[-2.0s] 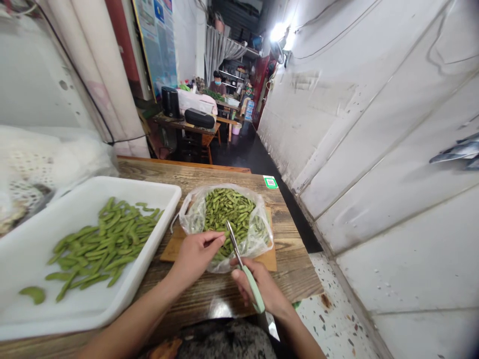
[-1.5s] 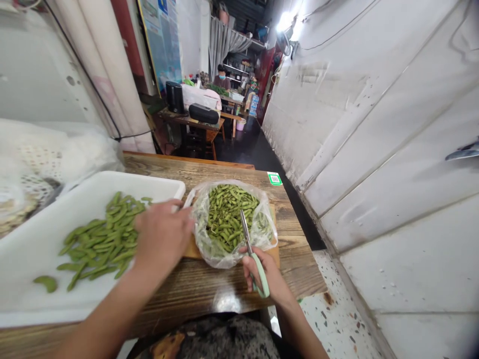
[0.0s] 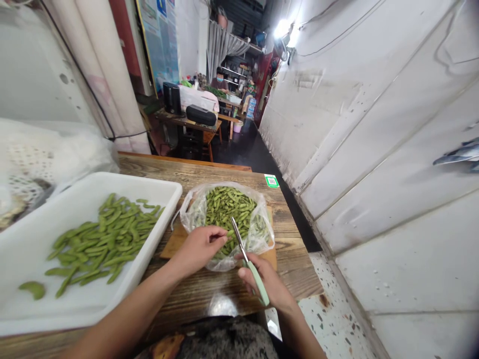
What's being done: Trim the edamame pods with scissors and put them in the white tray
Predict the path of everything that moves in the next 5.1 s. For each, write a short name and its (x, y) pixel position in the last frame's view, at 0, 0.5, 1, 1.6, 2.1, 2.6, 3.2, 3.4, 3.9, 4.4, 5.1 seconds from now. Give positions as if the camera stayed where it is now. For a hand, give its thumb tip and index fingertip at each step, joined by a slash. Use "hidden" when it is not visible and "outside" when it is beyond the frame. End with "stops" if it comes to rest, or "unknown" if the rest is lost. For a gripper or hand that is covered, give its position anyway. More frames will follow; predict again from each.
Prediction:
green edamame pod: (227, 236) (227, 238) (227, 237) (225, 229) (186, 218) hidden hidden hidden hidden hidden hidden
left hand: (231, 237)/(232, 240) (230, 239)/(232, 245) (232, 238)/(231, 242) (232, 229)/(225, 232) (190, 222)/(187, 219) (222, 239)/(223, 243) (234, 231)/(232, 239) (234, 232)/(234, 235) (234, 236)/(233, 240) (229, 227)/(225, 228) (231, 235)/(222, 239)
right hand: (238, 270)/(235, 261) (236, 279)/(233, 258) (240, 268)/(236, 263) (236, 270)/(229, 263) (241, 264)/(238, 261) (242, 266)/(239, 260) (239, 271)/(236, 261) (237, 276)/(234, 263) (233, 277)/(234, 273) (238, 269)/(232, 262) (240, 265)/(235, 264)

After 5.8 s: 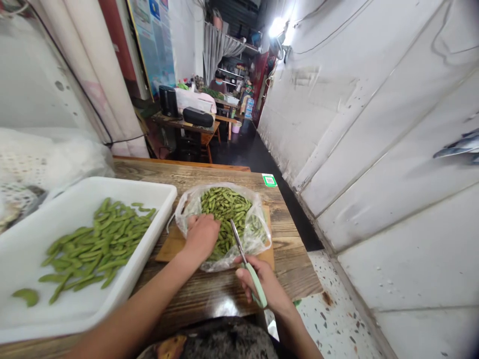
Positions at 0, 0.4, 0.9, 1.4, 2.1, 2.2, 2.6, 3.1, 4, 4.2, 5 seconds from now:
green edamame pod: hidden (219, 227) (223, 234) (224, 228) (221, 230) (210, 223) hidden hidden hidden hidden hidden
left hand: (219, 228)/(218, 233) (221, 228)/(223, 226) (227, 236)/(228, 236) (224, 226)/(221, 225) (222, 225)/(216, 227) (214, 220)/(209, 224) (229, 234)/(234, 233) (229, 222)/(230, 233) (226, 228)/(225, 227) (227, 229)/(224, 230) (192, 225)/(191, 221)

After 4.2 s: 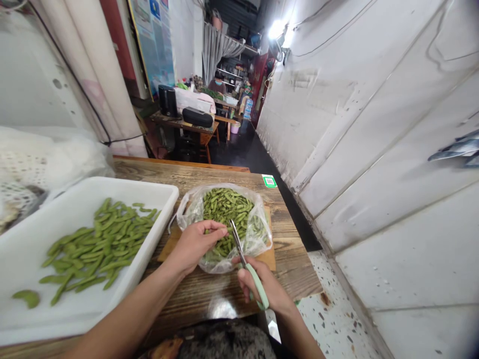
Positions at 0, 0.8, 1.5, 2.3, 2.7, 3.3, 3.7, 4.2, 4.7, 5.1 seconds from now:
green edamame pod: hidden hidden (224, 222) (226, 238) (226, 234) (223, 234) (224, 237) hidden hidden hidden
left hand: (230, 229)/(227, 231) (194, 226)/(193, 222) (227, 223)/(226, 220) (234, 237)/(229, 250) (230, 235)/(229, 236) (228, 230)/(221, 233) (230, 234)/(223, 237) (227, 230)/(230, 227) (233, 229)/(233, 232) (232, 234)/(227, 236)
right hand: (238, 271)/(233, 265) (242, 264)/(239, 260) (239, 268)/(238, 260) (232, 281)/(234, 259) (234, 275)/(236, 265) (232, 277)/(228, 262) (233, 276)/(231, 266) (242, 266)/(240, 260) (240, 270)/(239, 258) (235, 274)/(235, 259)

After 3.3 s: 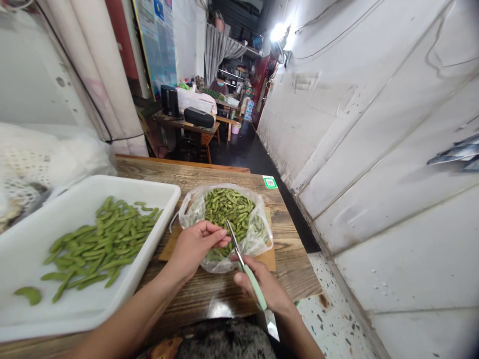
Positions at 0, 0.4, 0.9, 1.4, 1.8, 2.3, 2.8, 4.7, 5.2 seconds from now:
scissors with pale green handles: (244, 266) (246, 265) (251, 260) (252, 262) (247, 263) (246, 265) (244, 261) (242, 266) (241, 268)
left hand: (230, 229)/(222, 232) (232, 233)/(225, 236) (228, 230)/(231, 227) (234, 229)/(234, 232) (233, 234)/(228, 236) (231, 237)/(227, 239) (231, 231)/(225, 233) (144, 233)/(135, 185) unknown
right hand: (234, 276)/(229, 262) (234, 276)/(232, 266) (243, 266)/(241, 260) (241, 270)/(240, 258) (236, 273)/(236, 259) (233, 274)/(235, 264) (233, 273)/(236, 262) (231, 275)/(231, 268) (231, 277)/(230, 272)

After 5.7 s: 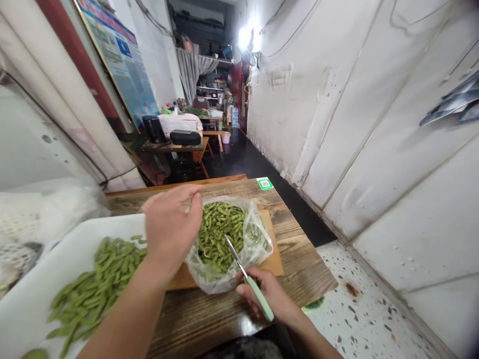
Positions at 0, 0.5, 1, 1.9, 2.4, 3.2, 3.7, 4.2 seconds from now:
green edamame pod: hidden hidden hidden hidden hidden hidden (219, 231) (219, 249)

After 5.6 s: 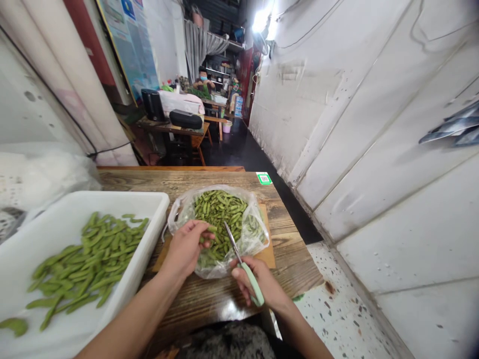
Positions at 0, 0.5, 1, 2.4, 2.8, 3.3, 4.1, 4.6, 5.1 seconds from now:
green edamame pod: hidden (223, 217) (217, 226) (215, 230) (211, 233) (215, 240) hidden hidden hidden
green edamame pod: hidden hidden hidden hidden hidden hidden hidden (218, 219) (220, 235)
left hand: (213, 223)/(209, 225) (225, 214)/(223, 215) (220, 223)/(218, 226) (221, 226)/(218, 230) (215, 222)/(215, 228) (223, 234)/(216, 251) (206, 219)/(212, 219) (220, 223)/(220, 220) (222, 237)/(224, 237)

